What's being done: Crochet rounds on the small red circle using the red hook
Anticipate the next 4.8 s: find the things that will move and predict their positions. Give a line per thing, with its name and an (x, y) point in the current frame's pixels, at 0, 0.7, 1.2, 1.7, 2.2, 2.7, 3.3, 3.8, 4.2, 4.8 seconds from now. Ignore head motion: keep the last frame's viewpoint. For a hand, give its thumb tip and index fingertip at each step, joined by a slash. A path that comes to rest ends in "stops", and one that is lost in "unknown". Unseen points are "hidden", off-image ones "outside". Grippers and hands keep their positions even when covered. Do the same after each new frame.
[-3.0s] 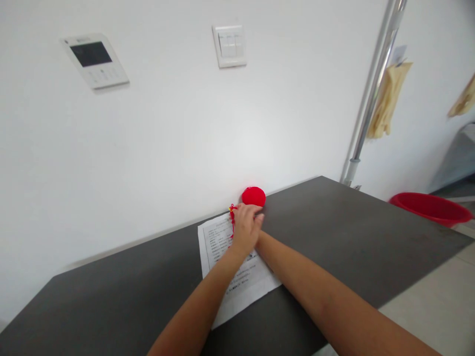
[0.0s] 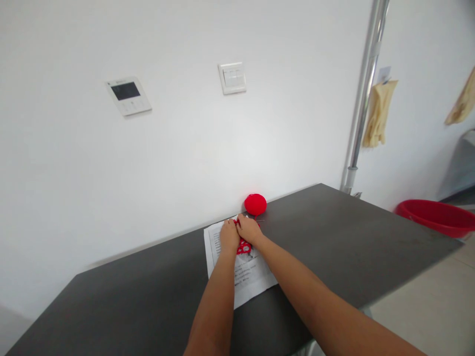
left hand: (241, 224)/(236, 220) (235, 220)/(233, 219) (233, 220)/(232, 218) stops

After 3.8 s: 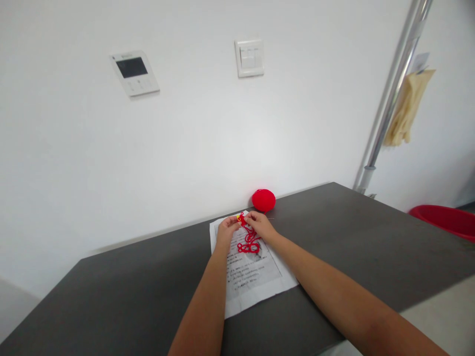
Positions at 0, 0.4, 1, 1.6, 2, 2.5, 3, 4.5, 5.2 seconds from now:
red-handled crochet hook: (259, 218) (259, 218) (259, 218) (259, 218) (259, 218) (259, 218) (252, 220) (254, 210) (255, 214)
right hand: (241, 218)/(241, 214) (241, 217)/(240, 214) (239, 221)/(239, 217) (241, 219)/(240, 215) (240, 220)/(240, 216) (240, 221)/(239, 217) (250, 213)/(251, 208) (252, 205)/(248, 204) (252, 206)/(248, 206)

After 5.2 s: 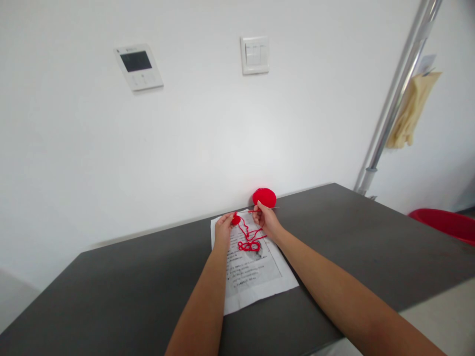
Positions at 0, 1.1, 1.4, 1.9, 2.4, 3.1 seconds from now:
right hand: (252, 204)/(248, 204) (251, 204)/(247, 204) (247, 208)/(244, 209) (248, 208)/(243, 208) (247, 208)/(242, 209) (244, 212)/(241, 211)

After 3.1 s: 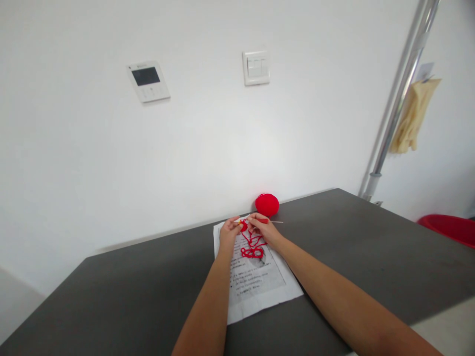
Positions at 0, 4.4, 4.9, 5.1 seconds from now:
small red crochet circle with yellow stitch marker: (243, 226) hidden (260, 210) (260, 209)
red-handled crochet hook: (261, 221) hidden (275, 214) (274, 212)
left hand: (238, 218)/(238, 216) (214, 216)/(210, 215) (244, 220)/(243, 217) (243, 221)/(241, 217)

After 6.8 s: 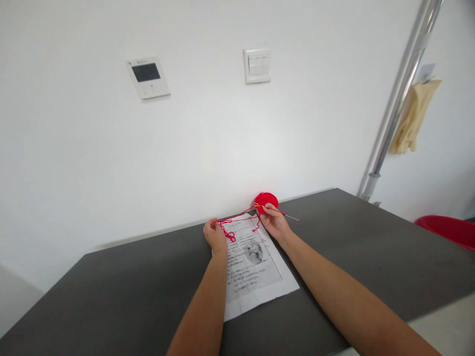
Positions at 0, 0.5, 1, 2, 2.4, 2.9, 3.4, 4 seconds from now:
small red crochet circle with yellow stitch marker: (260, 210) (249, 222) (246, 228) (246, 223) (241, 225) (238, 227) stops
red-handled crochet hook: (274, 210) (264, 217) (260, 220) (262, 219) (260, 221) (255, 225) (254, 229) (254, 229)
left hand: (216, 217)/(212, 215) (229, 213)/(228, 211) (224, 213)/(228, 212) (238, 216)/(237, 212) (234, 214)/(236, 212) stops
right hand: (266, 203)/(261, 201) (252, 213)/(247, 212) (245, 221)/(241, 220) (248, 215)/(245, 213) (244, 219)/(242, 216) (241, 223)/(240, 219) (240, 226)/(239, 224) (240, 225)/(238, 223)

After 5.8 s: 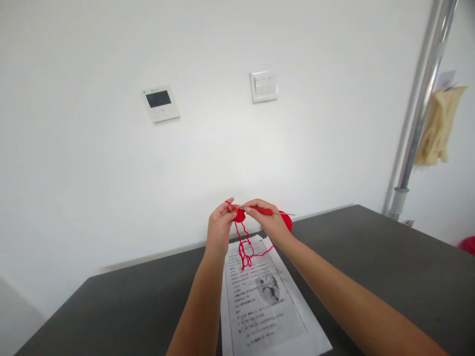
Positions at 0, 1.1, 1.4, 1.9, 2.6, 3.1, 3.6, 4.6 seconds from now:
small red crochet circle with yellow stitch marker: (239, 216) (241, 215) (241, 218) (242, 214) (242, 215) (242, 215) (247, 210) (242, 212)
red-handled crochet hook: (266, 212) (279, 217) (281, 218) (279, 219) (285, 214) (284, 214) (284, 219) (284, 221)
left hand: (237, 211)/(234, 199) (239, 207)/(236, 192) (236, 210)/(234, 194) (239, 208)/(234, 193) (240, 210)/(235, 191) (237, 210)/(234, 189) (238, 210)/(235, 191) (238, 208)/(231, 191)
right hand: (246, 208)/(243, 209) (251, 212)/(245, 211) (252, 214)/(244, 215) (254, 214)/(243, 212) (256, 211)/(249, 216) (255, 211)/(249, 216) (257, 212)/(247, 213) (256, 215)/(247, 216)

